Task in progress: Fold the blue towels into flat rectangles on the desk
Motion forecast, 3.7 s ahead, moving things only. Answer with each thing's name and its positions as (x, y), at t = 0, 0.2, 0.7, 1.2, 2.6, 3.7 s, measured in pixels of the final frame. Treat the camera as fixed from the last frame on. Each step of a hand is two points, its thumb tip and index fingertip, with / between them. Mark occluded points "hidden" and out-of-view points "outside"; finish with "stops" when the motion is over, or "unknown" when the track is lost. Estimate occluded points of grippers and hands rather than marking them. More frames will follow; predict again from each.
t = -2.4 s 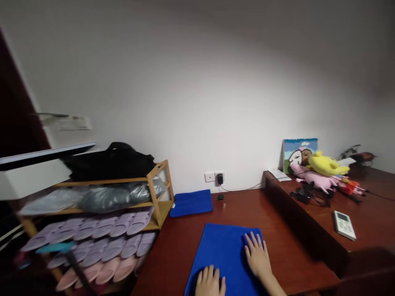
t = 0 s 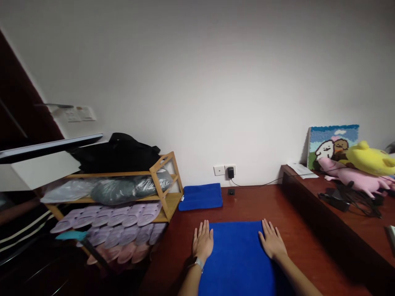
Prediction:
blue towel: (238, 258) (238, 261) (236, 261) (241, 271) (240, 266) (238, 265)
left hand: (211, 230)/(208, 221) (212, 230)/(208, 221) (251, 235)/(249, 223) (218, 243)/(212, 230) (237, 263)/(229, 245) (278, 287)/(273, 261)
right hand: (259, 232)/(263, 221) (259, 231)/(263, 221) (260, 232)/(263, 221) (261, 232)/(264, 221) (267, 250)/(269, 236) (276, 288)/(275, 266)

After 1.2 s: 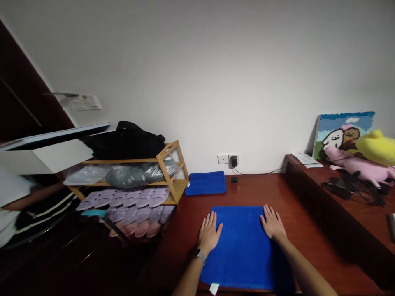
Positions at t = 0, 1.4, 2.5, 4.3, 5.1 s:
blue towel: (242, 245) (241, 241) (239, 240) (238, 237) (242, 235)
left hand: (221, 222)/(216, 211) (238, 239)/(231, 224) (274, 259)/(271, 238) (212, 250)/(210, 233) (228, 211)/(223, 202)
right hand: (261, 214)/(265, 205) (265, 230)/(268, 218) (273, 259)/(272, 242) (259, 214)/(263, 205) (259, 215)/(263, 206)

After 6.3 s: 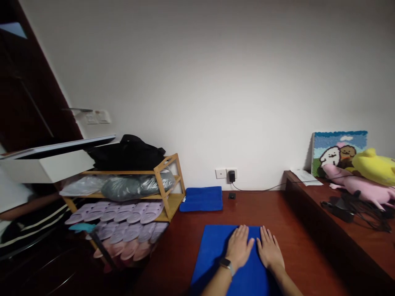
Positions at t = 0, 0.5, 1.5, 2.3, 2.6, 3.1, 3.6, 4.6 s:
blue towel: (231, 261) (236, 262) (237, 272) (238, 274) (236, 277) stops
left hand: (250, 240)/(248, 227) (223, 237)/(218, 226) (216, 239)/(212, 227) (226, 264)/(220, 246) (216, 265)/(210, 248) (217, 265)/(211, 247) (268, 288)/(265, 263) (215, 277)/(209, 256)
right hand: (259, 241)/(262, 229) (258, 239)/(262, 228) (264, 259)/(265, 244) (264, 261)/(265, 245) (264, 265)/(266, 249) (265, 283)/(271, 264) (268, 288)/(268, 266) outside/(272, 274)

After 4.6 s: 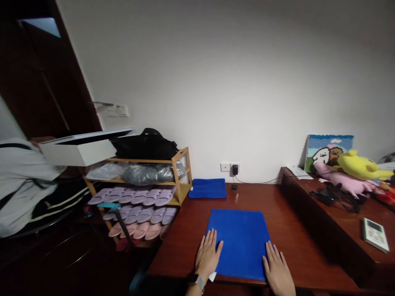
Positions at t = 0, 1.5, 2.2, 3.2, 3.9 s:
blue towel: (239, 241) (238, 240) (268, 235) (269, 198) (268, 199)
left hand: (222, 243)/(216, 230) (191, 236)/(189, 226) (191, 236)/(190, 226) (189, 239)/(189, 227) (188, 242)/(189, 229)
right hand: (264, 260)/(266, 245) (234, 250)/(236, 236) (265, 243)/(268, 230) (261, 203)/(264, 197) (236, 202)/(234, 194)

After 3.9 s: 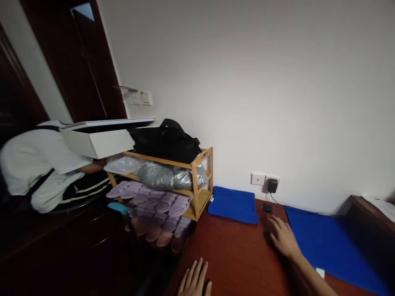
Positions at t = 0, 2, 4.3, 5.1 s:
blue towel: (233, 210) outside outside outside
left hand: (205, 283)/(207, 261) outside (175, 264)/(181, 252) (206, 289)/(205, 264)
right hand: (274, 233)/(270, 219) outside unknown

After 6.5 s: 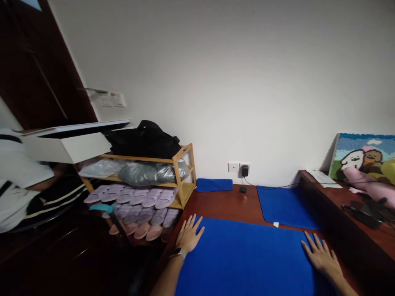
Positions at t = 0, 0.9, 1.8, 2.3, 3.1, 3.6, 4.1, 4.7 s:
blue towel: (250, 259) (250, 257) (248, 252) (251, 250) (252, 254) (251, 261) outside outside
left hand: (203, 227)/(202, 216) (202, 226)/(201, 215) (200, 224)/(200, 215) (201, 226)/(201, 216) (198, 227)/(196, 221) (187, 248)/(187, 238) outside outside/(232, 272)
right hand: (305, 252)/(304, 239) (252, 234)/(254, 222) (307, 246)/(306, 234) (221, 234)/(223, 223) (309, 246)/(312, 234) (303, 251)/(302, 237) outside outside

